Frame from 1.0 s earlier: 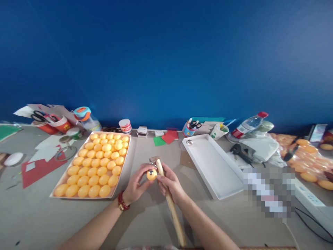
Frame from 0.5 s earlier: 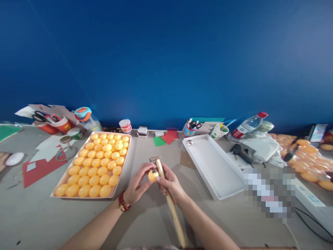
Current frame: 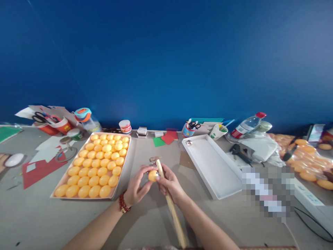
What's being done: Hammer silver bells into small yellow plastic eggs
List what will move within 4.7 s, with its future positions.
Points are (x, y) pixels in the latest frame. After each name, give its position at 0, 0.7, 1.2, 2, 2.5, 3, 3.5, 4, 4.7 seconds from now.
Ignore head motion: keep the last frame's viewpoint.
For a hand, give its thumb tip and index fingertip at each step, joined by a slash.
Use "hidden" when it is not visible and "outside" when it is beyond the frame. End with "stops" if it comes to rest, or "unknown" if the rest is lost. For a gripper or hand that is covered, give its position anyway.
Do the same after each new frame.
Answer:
wooden-handled hammer: (168, 196) (168, 195) (168, 195) (168, 195) (161, 168) (158, 170) (169, 185) (167, 189) (169, 191)
yellow plastic egg with silver bells: (153, 176) (153, 174) (153, 174) (151, 173) (143, 170) (145, 171) (145, 177) (146, 179) (147, 176)
left hand: (151, 181)/(154, 169) (153, 184)/(154, 168) (154, 183)/(154, 169) (151, 180)/(154, 168) (145, 174)/(145, 165) (145, 175)/(147, 167) (151, 179)/(151, 174) stops
right hand: (156, 175)/(156, 166) (158, 174)/(157, 166) (157, 175)/(155, 167) (157, 172)/(156, 166) (162, 175)/(162, 176) (159, 176)/(160, 177) (156, 176)/(159, 177) (154, 176)/(156, 178) (156, 175)/(158, 177)

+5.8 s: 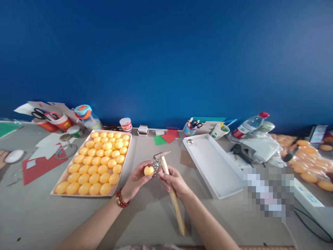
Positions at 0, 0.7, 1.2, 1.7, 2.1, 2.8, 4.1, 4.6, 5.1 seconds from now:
left hand: (150, 176)/(151, 163) (147, 172)/(152, 166) (152, 178)/(154, 169) (155, 182)/(155, 172) (154, 180)/(157, 170) stops

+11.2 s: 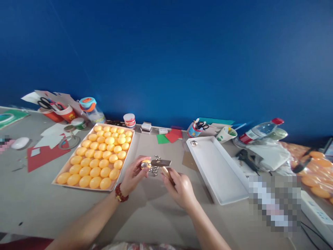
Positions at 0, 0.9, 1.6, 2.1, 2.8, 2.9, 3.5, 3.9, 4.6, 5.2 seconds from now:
wooden-handled hammer: (166, 172) (165, 173) (160, 174) (162, 174) (170, 180) (173, 188) (170, 192) stops
yellow plastic egg with silver bells: (146, 165) (146, 165) (146, 167) (146, 168) (150, 168) (152, 170) (154, 174) stops
left hand: (147, 168)/(150, 159) (149, 168)/(148, 157) (150, 168)/(149, 161) (150, 169)/(151, 162) (150, 173)/(151, 162) (152, 176)/(153, 165) (155, 181)/(157, 169) (154, 180)/(158, 168) (151, 175)/(157, 171) (149, 176)/(155, 168)
right hand: (165, 176)/(163, 176) (164, 177)/(162, 175) (161, 178)/(161, 176) (162, 178)/(161, 175) (163, 175)/(163, 178) (162, 175)/(162, 172) (157, 176)/(159, 169) stops

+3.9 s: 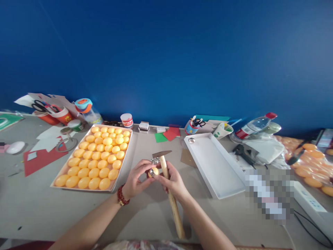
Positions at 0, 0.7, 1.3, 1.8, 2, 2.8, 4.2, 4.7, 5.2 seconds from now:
yellow plastic egg with silver bells: (153, 172) (154, 173) (153, 173) (151, 173) (141, 163) (135, 170) (144, 165) (149, 166) (152, 170)
left hand: (153, 178)/(156, 166) (150, 173)/(155, 169) (148, 174)/(154, 166) (153, 179)/(156, 167) (140, 164)/(144, 160) (137, 157)/(139, 170) (141, 161)/(149, 158) (146, 167)/(150, 160) (152, 175)/(154, 165)
right hand: (155, 174)/(157, 167) (155, 175)/(157, 167) (156, 176)/(156, 167) (157, 172)/(158, 165) (162, 165)/(161, 162) (161, 166)/(160, 163) (160, 166)/(160, 163) (158, 170)/(157, 165) (156, 173)/(156, 166)

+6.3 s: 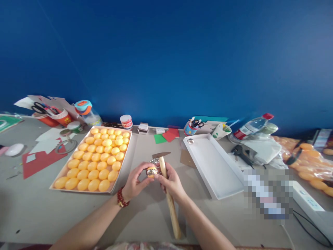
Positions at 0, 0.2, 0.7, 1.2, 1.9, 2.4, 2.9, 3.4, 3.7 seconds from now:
left hand: (151, 178)/(153, 167) (153, 178)/(153, 167) (153, 176)/(154, 164) (153, 174)/(153, 165) (153, 174)/(154, 164) (154, 175)/(154, 166) (155, 176)/(154, 168) (158, 172)/(156, 165) (157, 175)/(156, 168)
right hand: (155, 173)/(157, 166) (155, 173)/(156, 167) (156, 171)/(157, 165) (156, 171)/(156, 165) (157, 172)/(155, 164) (156, 172)/(154, 164) (157, 169)/(155, 161) (160, 166)/(157, 160) (164, 167)/(158, 162)

